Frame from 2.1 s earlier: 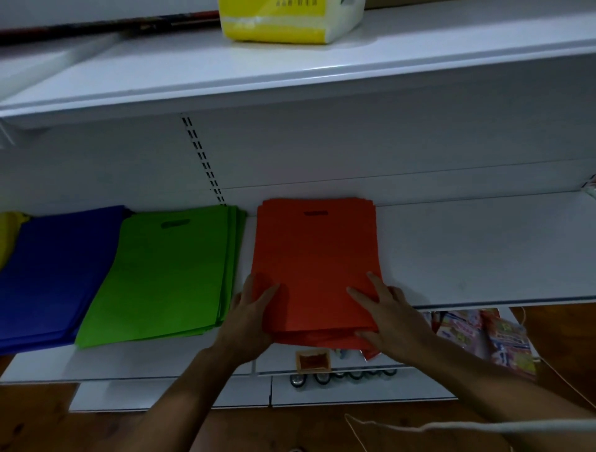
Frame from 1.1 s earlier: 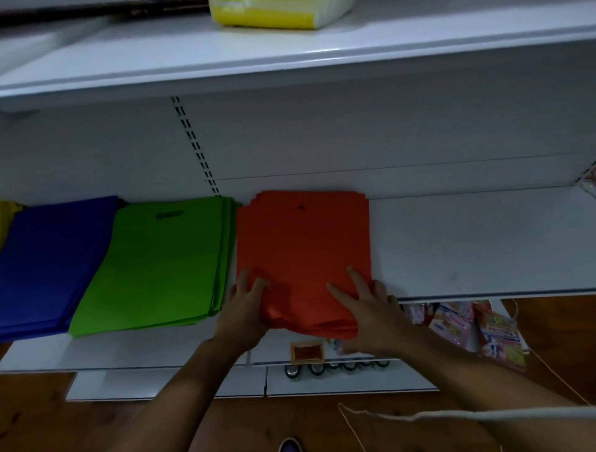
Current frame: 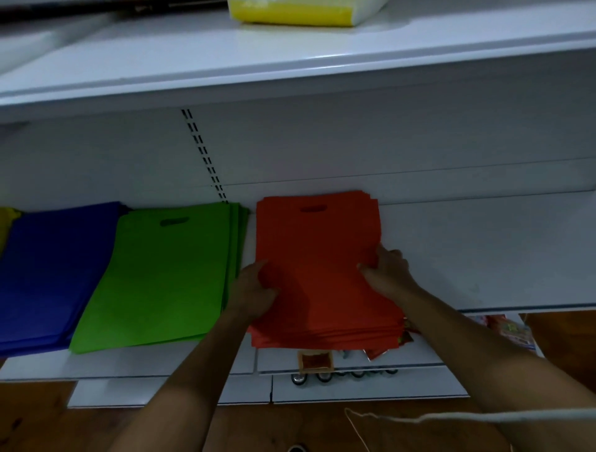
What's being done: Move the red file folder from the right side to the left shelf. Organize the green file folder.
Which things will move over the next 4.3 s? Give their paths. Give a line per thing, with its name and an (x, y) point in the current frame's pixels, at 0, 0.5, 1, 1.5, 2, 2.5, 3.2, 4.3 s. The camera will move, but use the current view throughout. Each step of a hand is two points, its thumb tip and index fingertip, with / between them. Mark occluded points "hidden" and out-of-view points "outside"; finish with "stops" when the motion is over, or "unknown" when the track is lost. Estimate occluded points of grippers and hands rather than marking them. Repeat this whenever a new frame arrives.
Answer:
left hand: (277, 288)/(266, 259) (282, 287)/(270, 253) (282, 286)/(262, 261) (283, 309)/(271, 273) (284, 308)/(274, 279) (276, 291)/(264, 271) (273, 310)/(274, 278) (139, 267)/(130, 255)
right hand: (359, 261)/(372, 244) (361, 256)/(380, 249) (349, 282)/(372, 267) (355, 290)/(390, 265) (358, 286)/(377, 263) (359, 284)/(382, 266) (344, 301)/(376, 257) (207, 285)/(217, 264)

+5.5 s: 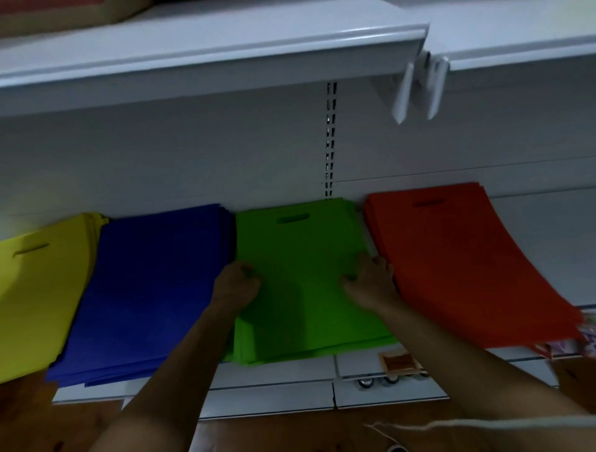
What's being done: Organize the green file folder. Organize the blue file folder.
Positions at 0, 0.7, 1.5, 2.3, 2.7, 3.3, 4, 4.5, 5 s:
stack of green flat bags (folders): (303, 279) (299, 283) (305, 287) (302, 285) (299, 285) (314, 281) (319, 280) stops
left hand: (253, 280)/(250, 269) (251, 278)/(249, 263) (254, 283)/(246, 257) (257, 302)/(252, 267) (258, 299)/(249, 267) (278, 297)/(266, 265) (264, 259)/(247, 239) (131, 279)/(110, 276) (125, 284)/(109, 292)
right hand: (341, 276)/(355, 256) (334, 268)/(344, 245) (329, 258)/(339, 231) (332, 272)/(348, 247) (322, 283)/(344, 253) (324, 293)/(338, 258) (300, 281)/(309, 244) (207, 305)/(219, 269) (188, 307)/(214, 281)

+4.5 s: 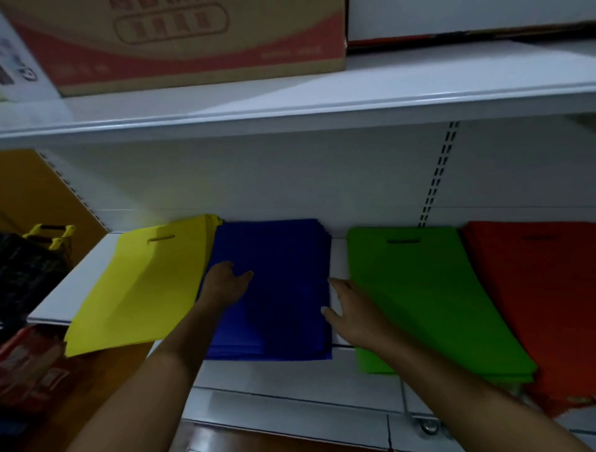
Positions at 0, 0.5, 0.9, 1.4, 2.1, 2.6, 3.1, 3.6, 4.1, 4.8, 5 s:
stack of blue flat bags (folders): (270, 287) (262, 288) (265, 288) (268, 289) (268, 287) (268, 288) (265, 292) (268, 302) (274, 297) stops
left hand: (252, 271)/(231, 267) (237, 275)/(223, 281) (240, 270)/(227, 266) (237, 270)/(223, 266) (238, 267)/(223, 251) (236, 277)/(225, 250) (235, 279)/(228, 259) (235, 301)/(233, 270) (241, 288)/(236, 273) (243, 288)/(235, 261) (242, 287)/(239, 265)
right hand: (321, 303)/(329, 272) (295, 303)/(315, 284) (296, 303)/(318, 282) (297, 291)/(326, 264) (297, 288)/(315, 263) (298, 286)/(315, 266) (299, 296)/(310, 276) (301, 302)/(316, 277) (303, 281)/(320, 260) (300, 289)/(313, 268) (301, 287)/(314, 265)

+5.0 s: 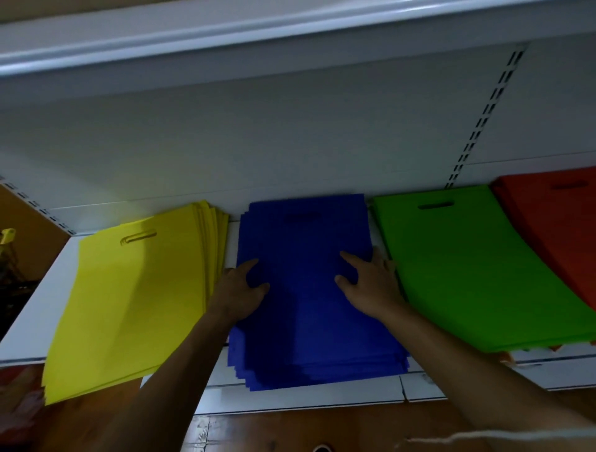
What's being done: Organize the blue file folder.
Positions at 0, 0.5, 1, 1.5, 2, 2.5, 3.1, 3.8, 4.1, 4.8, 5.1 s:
left hand: (268, 282)/(256, 256) (279, 292)/(252, 258) (309, 360)/(283, 282) (300, 380)/(282, 298) (278, 372)/(253, 319) (294, 379)/(269, 300) (303, 375)/(272, 307) (303, 371)/(272, 298) (301, 362)/(278, 300) (280, 333)/(262, 303) (273, 310)/(261, 280)
right hand: (338, 273)/(346, 245) (337, 294)/(353, 255) (341, 286)/(345, 259) (340, 381)/(331, 300) (334, 372)/(337, 299) (346, 376)/(342, 297) (346, 360)/(340, 301) (347, 337)/(337, 295) (350, 345)/(341, 301) (349, 314)/(362, 276) (337, 319)/(352, 277)

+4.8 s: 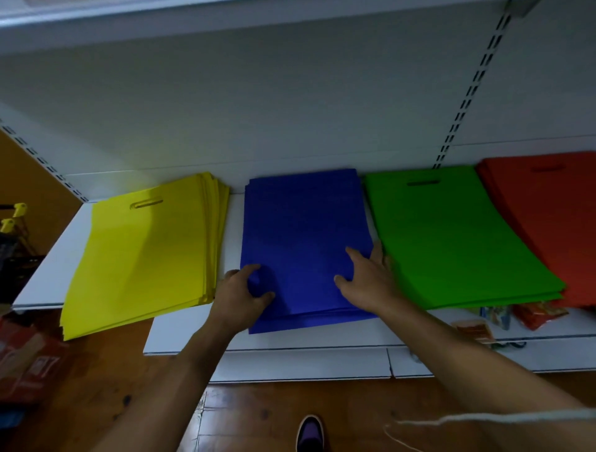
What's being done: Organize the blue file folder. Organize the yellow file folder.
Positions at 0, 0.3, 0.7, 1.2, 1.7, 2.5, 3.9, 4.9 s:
stack of blue flat bags (folders): (306, 247) (306, 246) (312, 246) (319, 244) stops
stack of yellow flat bags (folders): (143, 253) (143, 253) (143, 253) (143, 253) (143, 253) (156, 254) (164, 249) (151, 245)
left hand: (272, 289)/(258, 263) (267, 270)/(257, 245) (277, 273)/(270, 243) (251, 237)/(241, 218) (134, 247)/(132, 243) (125, 250)/(117, 233) (124, 263)/(139, 244) (111, 300)/(127, 253)
right hand: (335, 274)/(349, 242) (324, 277)/(339, 243) (329, 279)/(343, 244) (299, 254)/(307, 223) (211, 268)/(222, 242) (196, 256)/(221, 234) (193, 247)/(215, 223) (172, 325)/(173, 263)

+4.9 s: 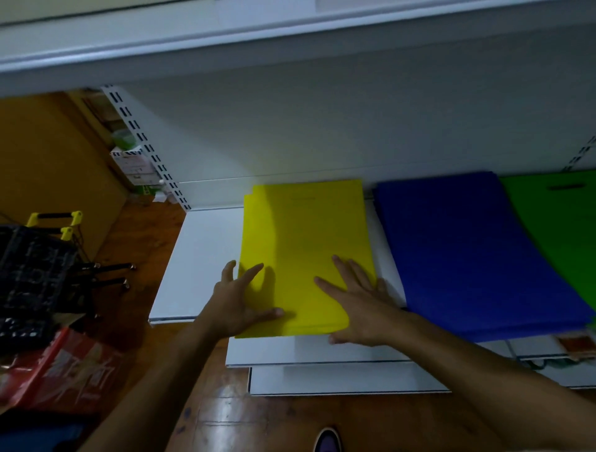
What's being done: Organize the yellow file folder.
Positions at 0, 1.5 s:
stack of yellow flat bags (folders): (307, 255) (324, 255)
left hand: (281, 315)/(261, 263) (280, 282)/(275, 256)
right hand: (329, 341)/(317, 274) (333, 284)/(340, 249)

